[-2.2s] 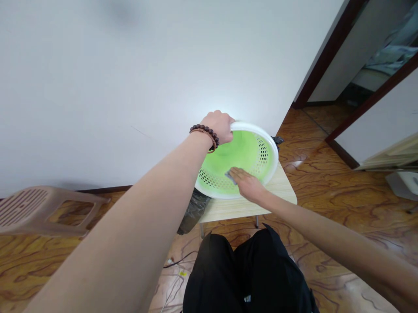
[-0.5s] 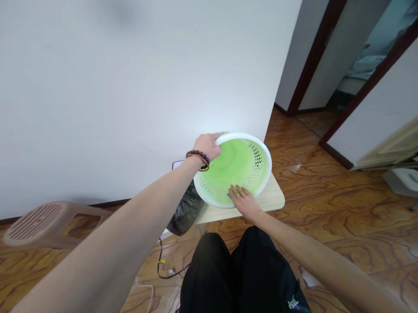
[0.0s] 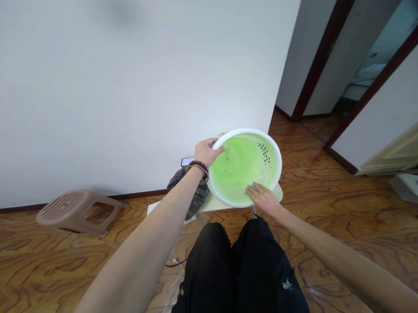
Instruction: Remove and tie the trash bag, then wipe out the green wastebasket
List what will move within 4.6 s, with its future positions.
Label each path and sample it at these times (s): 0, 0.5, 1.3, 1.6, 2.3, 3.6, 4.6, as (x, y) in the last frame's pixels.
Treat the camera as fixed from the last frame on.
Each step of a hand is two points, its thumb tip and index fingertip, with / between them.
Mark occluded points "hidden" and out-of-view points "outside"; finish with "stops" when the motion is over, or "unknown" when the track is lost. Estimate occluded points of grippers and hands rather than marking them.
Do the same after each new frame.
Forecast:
green wastebasket with white rim: (242, 166) (241, 166) (249, 174) (253, 170) (257, 181) (235, 186) (243, 189)
small gray wiping cloth: hidden hidden (252, 190) (242, 189) hidden (237, 198) (241, 201)
left hand: (227, 149)/(224, 142) (222, 164)/(218, 160) (239, 206)/(236, 195) (245, 211)/(238, 198) (244, 237)/(235, 219) (236, 243)/(225, 220) (235, 243)/(226, 220)
right hand: (255, 197)/(246, 191) (250, 196)/(242, 191) (254, 190)/(250, 190) (247, 191)/(240, 184) (248, 192)/(249, 181) (235, 206)/(234, 197) (237, 207)/(237, 202)

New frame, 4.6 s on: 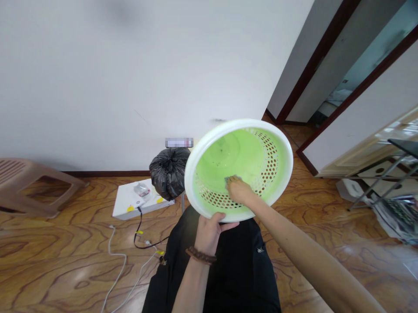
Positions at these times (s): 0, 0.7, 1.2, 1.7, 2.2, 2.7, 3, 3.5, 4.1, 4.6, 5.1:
green wastebasket with white rim: (236, 168) (240, 169) (240, 169) (235, 177) stops
small gray wiping cloth: (229, 182) (215, 182) (220, 183) (230, 186) (224, 188) (218, 190) (240, 182) (238, 185) (228, 189) (224, 190) (231, 188)
left hand: (225, 211)/(217, 194) (226, 213)/(217, 196) (226, 214)/(218, 196) (225, 212)/(219, 201) (223, 206)/(220, 200) (222, 210)/(220, 203) (220, 210)/(217, 202) (223, 211)/(221, 204) (224, 213)/(222, 205) (223, 212)/(221, 206) (221, 211)/(218, 206)
right hand: (226, 187)/(224, 183) (219, 186)/(214, 181) (222, 188)/(216, 183) (232, 191)/(228, 190) (225, 192)/(222, 190) (221, 194)/(216, 193) (238, 190)/(234, 189) (235, 192)/(233, 191) (229, 193)/(226, 193) (227, 194)/(223, 192) (232, 196)/(227, 193)

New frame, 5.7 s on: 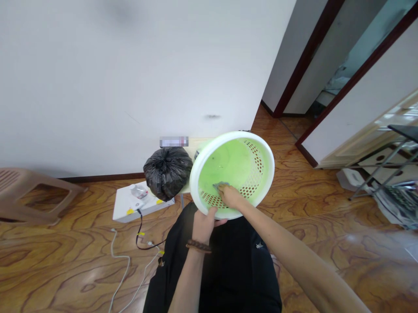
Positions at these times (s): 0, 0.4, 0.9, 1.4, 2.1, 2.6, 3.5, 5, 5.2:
small gray wiping cloth: (220, 187) (221, 188) (222, 188) (229, 183) (225, 185) (232, 182) (230, 181) (222, 182) (223, 180)
left hand: (215, 207)/(213, 201) (214, 207)/(213, 202) (218, 208)/(216, 203) (218, 209)/(216, 204) (220, 208)/(218, 202) (219, 208)/(217, 203) (217, 206)/(215, 202) (217, 198)/(215, 195) (219, 199)/(216, 195)
right hand: (222, 191)/(218, 190) (226, 191)/(221, 189) (228, 193)/(222, 191) (231, 190)/(226, 186) (229, 191)/(223, 188) (232, 188)/(227, 183) (233, 190)/(225, 182) (223, 185)/(222, 184) (223, 186)/(220, 183)

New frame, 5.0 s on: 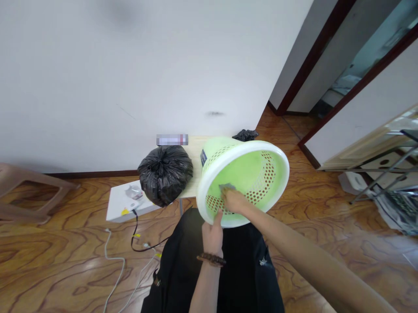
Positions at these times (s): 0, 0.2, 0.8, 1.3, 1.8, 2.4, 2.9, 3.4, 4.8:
small gray wiping cloth: (225, 189) (226, 187) (237, 183) (231, 189) (229, 188) (235, 185) (221, 187) (228, 186) (235, 184)
right hand: (227, 194)/(225, 191) (227, 194)/(223, 190) (237, 194)/(232, 188) (231, 196)/(226, 191) (230, 196)/(225, 190) (235, 192)/(230, 187) (226, 192)/(222, 190) (231, 194)/(226, 189) (232, 192)/(228, 188)

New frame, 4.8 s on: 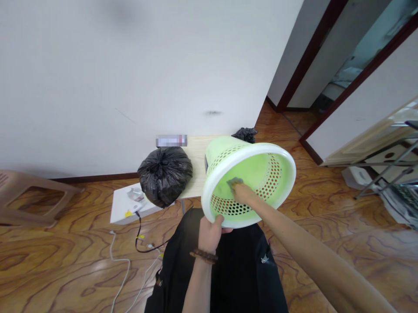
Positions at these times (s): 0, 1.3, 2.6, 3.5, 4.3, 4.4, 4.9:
green wastebasket with white rim: (244, 177) (238, 176) stops
small gray wiping cloth: (234, 183) (242, 176) (238, 182) (215, 186) (226, 183) (217, 186) (218, 185)
right hand: (232, 191)/(227, 187) (240, 187)/(235, 184) (236, 193)/(231, 193) (219, 191)/(214, 191) (227, 189)/(225, 191) (219, 191)/(215, 191) (222, 191)/(219, 191)

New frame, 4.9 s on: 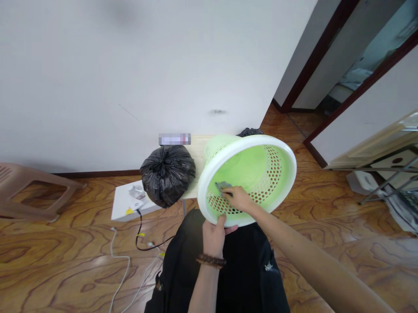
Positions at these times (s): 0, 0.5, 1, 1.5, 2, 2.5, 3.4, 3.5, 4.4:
right hand: (227, 193)/(223, 193) (230, 193)/(226, 194) (228, 193)/(223, 193) (234, 194)/(231, 196) (227, 193)/(225, 198) (225, 189)/(223, 189) (234, 189)/(232, 189) (227, 191)/(225, 191) (228, 192)/(225, 190)

